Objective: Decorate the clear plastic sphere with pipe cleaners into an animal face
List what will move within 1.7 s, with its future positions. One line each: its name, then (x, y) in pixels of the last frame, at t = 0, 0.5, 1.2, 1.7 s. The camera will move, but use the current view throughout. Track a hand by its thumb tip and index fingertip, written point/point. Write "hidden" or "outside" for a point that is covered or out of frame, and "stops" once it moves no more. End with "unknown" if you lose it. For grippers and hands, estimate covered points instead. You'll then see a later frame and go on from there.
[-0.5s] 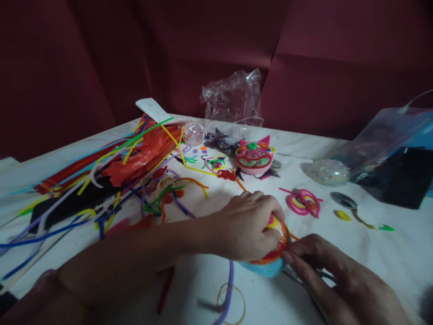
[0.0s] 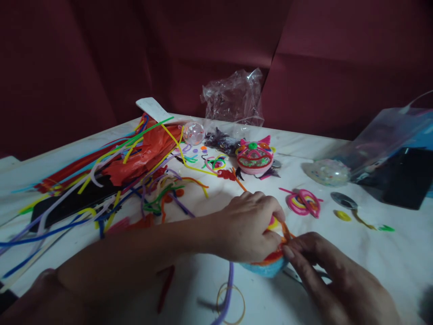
left hand: (272, 234)/(283, 225) (277, 239)/(284, 225) (283, 229)/(289, 221) (277, 225)/(282, 217)
right hand: (287, 250)/(286, 256) (290, 244)/(293, 244) (302, 263)/(287, 251) (307, 262)/(294, 235)

